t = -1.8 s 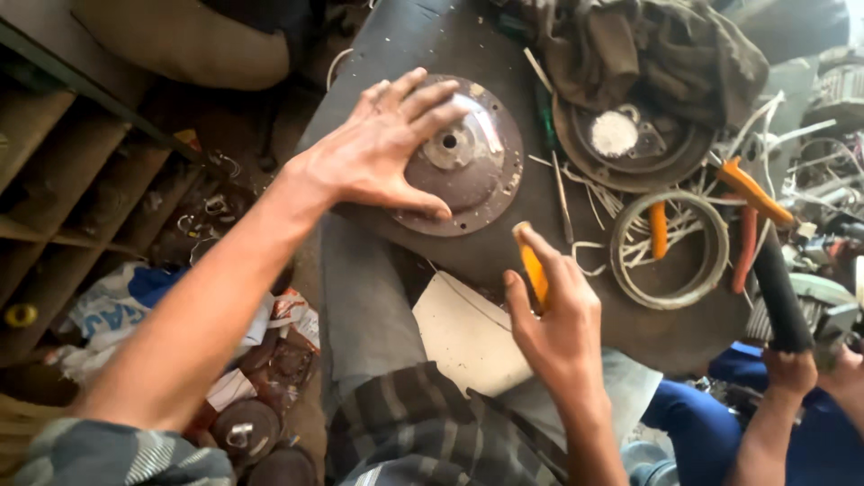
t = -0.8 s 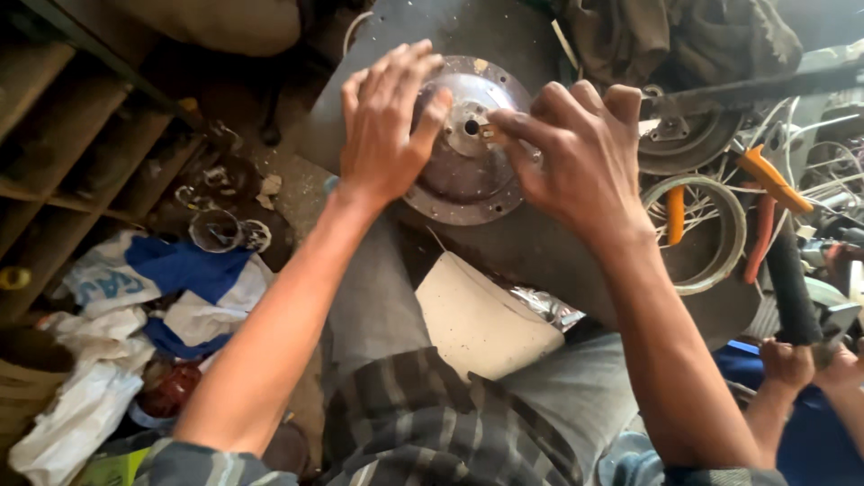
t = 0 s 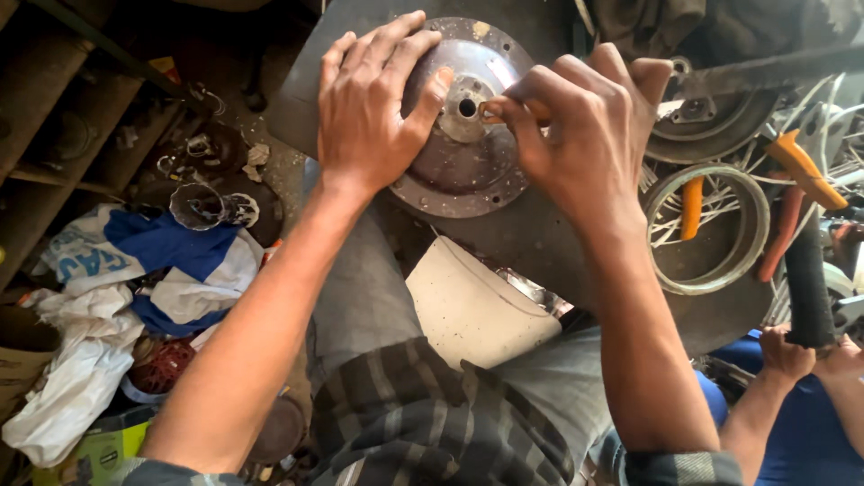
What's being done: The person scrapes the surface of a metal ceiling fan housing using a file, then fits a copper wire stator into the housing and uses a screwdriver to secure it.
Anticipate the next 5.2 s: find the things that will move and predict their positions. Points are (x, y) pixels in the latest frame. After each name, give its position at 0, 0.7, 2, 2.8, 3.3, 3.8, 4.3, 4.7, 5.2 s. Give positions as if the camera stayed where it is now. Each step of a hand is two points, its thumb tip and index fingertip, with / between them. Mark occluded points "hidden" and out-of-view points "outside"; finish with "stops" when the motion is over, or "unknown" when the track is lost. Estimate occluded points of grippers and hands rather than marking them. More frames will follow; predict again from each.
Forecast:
orange-handled serrated file: (682, 84) (664, 87) (654, 119) (650, 110) (652, 124) (645, 151) (573, 244) (558, 230) (560, 254)
left hand: (445, 76)/(433, 37) (444, 78)/(433, 39) (442, 77)/(431, 39) (440, 79)/(430, 40) (437, 79)/(427, 41) (431, 76)/(423, 39) (423, 74)/(419, 36) (416, 67)/(415, 30) (410, 65)/(414, 30)
right hand: (508, 109)/(524, 116) (506, 99)/(509, 115) (487, 115)/(502, 121) (503, 122)/(496, 127) (496, 119)/(499, 127) (484, 111)/(496, 123) (480, 177)/(467, 132) (459, 165)/(438, 120) (455, 163)/(433, 124)

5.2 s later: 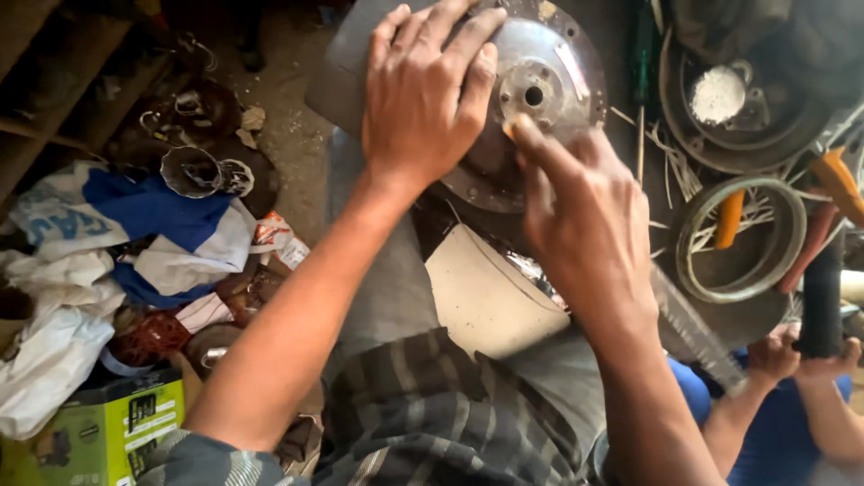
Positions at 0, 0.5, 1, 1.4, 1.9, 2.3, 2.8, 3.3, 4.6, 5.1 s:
round metal fan housing: (521, 105) (518, 95) (515, 92) (513, 97) (517, 92) (516, 97) (509, 90) (520, 98) (520, 115) (520, 115)
orange-handled serrated file: (635, 263) (675, 264) (667, 219) (690, 245) (691, 206) (674, 212) (679, 186) (679, 178) (691, 191) (667, 196)
left hand: (483, 36)/outside (486, 35)/outside (485, 41)/(493, 5) (489, 37)/outside (485, 40)/(492, 5) (484, 42)/(490, 3) (479, 43)/(485, 2) (478, 45)/(485, 2) (443, 55)/(464, 12) (299, 214)/(306, 194)
right hand: (522, 153)/(505, 107) (542, 163)/(525, 119) (536, 144)/(513, 105) (539, 156)/(514, 115) (541, 147)/(535, 116) (534, 120)/(521, 92) (529, 103)/(521, 79) (516, 89)/(514, 70) (658, 82)/(674, 52) (648, 167)/(683, 143)

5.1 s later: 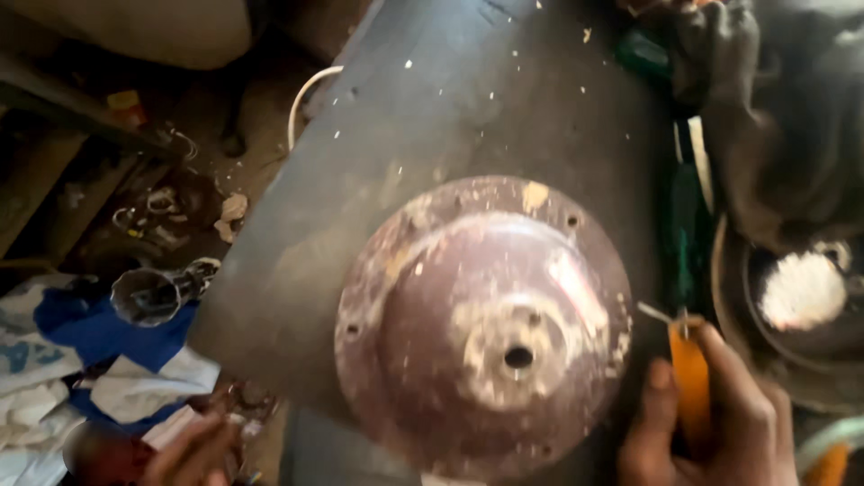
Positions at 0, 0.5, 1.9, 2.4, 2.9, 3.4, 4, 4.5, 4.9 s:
round metal fan housing: (486, 327) (486, 327) (477, 327) (473, 334) (477, 368) (494, 376) (494, 376) (480, 348) (477, 334)
orange-handled serrated file: (698, 425) (689, 420) outside outside outside (682, 474) (669, 468) outside outside
left hand: (219, 462)/(235, 422) (531, 475)/(554, 421) (432, 286)/(438, 208) (425, 285)/(438, 207) (400, 288)/(412, 197) (349, 304)/(368, 220) (408, 359)/(385, 256) (555, 468)/(472, 355) (548, 438)/(500, 335)
right hand: (667, 369)/(711, 350) (657, 367)/(697, 348) (552, 393)/(535, 347) (527, 402)/(517, 357) (514, 419)/(501, 365) (642, 383)/(673, 359) (613, 375)/(652, 334) (567, 388)/(561, 343) (571, 362)/(558, 313)

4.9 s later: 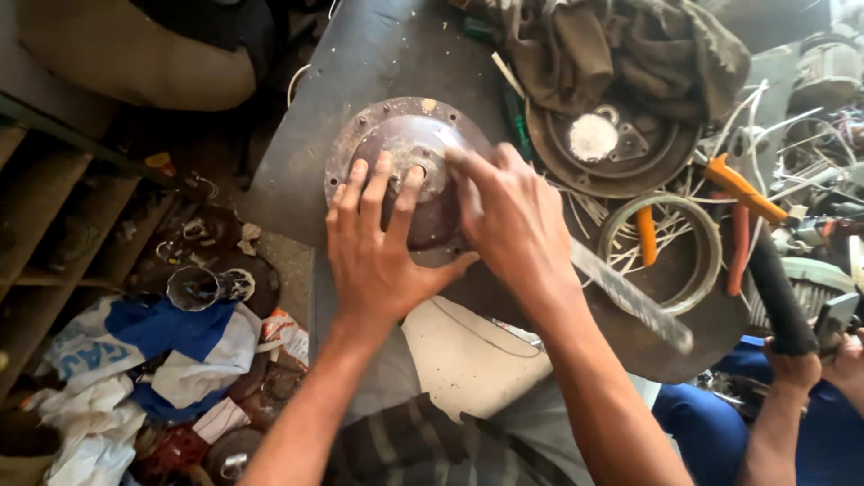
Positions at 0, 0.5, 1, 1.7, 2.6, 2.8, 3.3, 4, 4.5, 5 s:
round metal fan housing: (410, 181) (419, 165) (415, 160) (413, 156) (363, 186) (394, 202) (400, 191) (405, 188) stops
orange-handled serrated file: (567, 247) (577, 251) (670, 350) (679, 451) (654, 450) (618, 408) (541, 256) (562, 210) (565, 218) (578, 225)
left hand: (474, 254)/(419, 170) (453, 246)/(420, 150) (395, 243)/(405, 134) (455, 231)/(416, 127) (357, 283)/(351, 160) (348, 286)/(381, 182) (421, 211)/(373, 126) (431, 205)/(385, 131) (428, 206)/(385, 129) (413, 210)/(385, 129)
right hand: (466, 184)/(454, 159) (467, 171)/(455, 142) (564, 263)/(555, 230) (592, 345)/(598, 309) (570, 356)/(570, 320) (532, 327)/(532, 286) (450, 188)/(438, 161) (461, 183)/(430, 155) (464, 187)/(433, 150) (472, 189)/(432, 153)

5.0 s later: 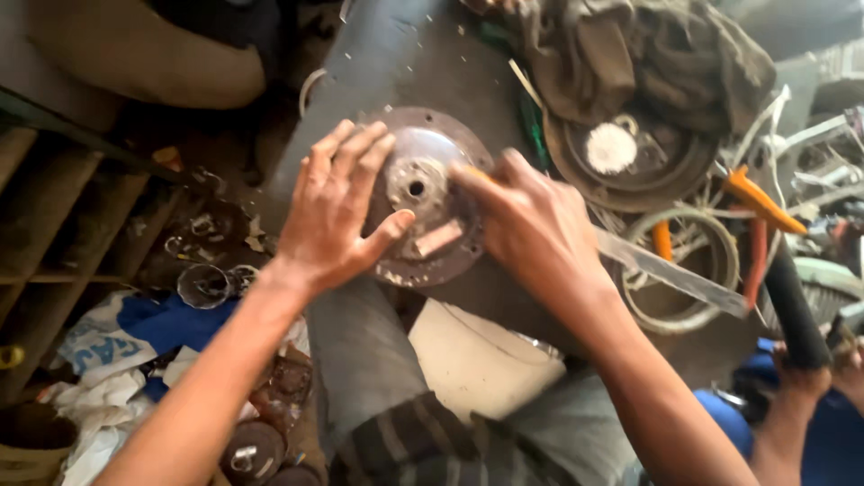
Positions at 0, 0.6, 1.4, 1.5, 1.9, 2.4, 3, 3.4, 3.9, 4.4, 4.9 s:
round metal fan housing: (416, 196) (407, 187) (399, 186) (402, 187) (399, 185) (402, 186) (397, 189) (383, 196) (374, 197) (380, 193) (384, 200)
orange-handled serrated file: (594, 239) (555, 113) (518, 54) (530, 47) (525, 53) (514, 51) (501, 57) (447, 77) (464, 69) (445, 71) (425, 90)
left hand: (420, 216)/(392, 130) (396, 201)/(357, 121) (390, 203)/(349, 118) (392, 203)/(349, 118) (393, 203)/(349, 119) (389, 205)/(342, 118) (379, 206)/(326, 113) (307, 192)/(267, 105) (306, 189)/(274, 107) stops
right hand: (482, 197)/(442, 158) (472, 164)/(422, 149) (462, 151)/(408, 142) (458, 145)/(407, 143) (455, 142)/(407, 142) (441, 147)/(388, 153) (438, 155)/(396, 161) (402, 164)/(355, 173) (435, 172)/(401, 159) (411, 178)/(375, 180) (399, 176)/(350, 184)

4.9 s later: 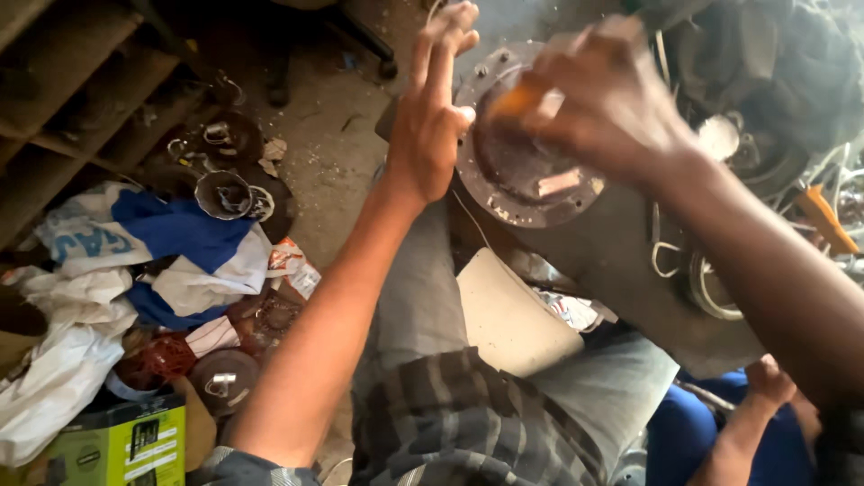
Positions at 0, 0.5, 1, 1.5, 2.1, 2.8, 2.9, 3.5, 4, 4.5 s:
round metal fan housing: (535, 135) (531, 132) (534, 137) (525, 142) (553, 112) (553, 112) (553, 112) (586, 145) (556, 142) (556, 140)
orange-handled serrated file: (614, 38) (600, 23) (561, 33) (547, 43) (716, 188) (704, 214) (709, 210) (692, 379) (610, 327) (602, 328)
left hand: (462, 108)/(462, 15) (454, 107)/(456, 16) (453, 107)/(454, 15) (446, 110)/(452, 14) (369, 242)/(356, 201) (456, 261)/(463, 189) (474, 240)/(518, 143) (579, 177)/(581, 120) (600, 174)/(594, 109) (593, 172)/(598, 114)
right hand: (544, 118)/(496, 113) (546, 100)/(501, 104) (523, 108)/(483, 106) (514, 133)/(477, 130) (617, 194)/(601, 163) (619, 218)/(606, 204) (625, 217)/(617, 211) (632, 320)/(667, 299) (587, 231)/(598, 195) (594, 205)/(606, 172)

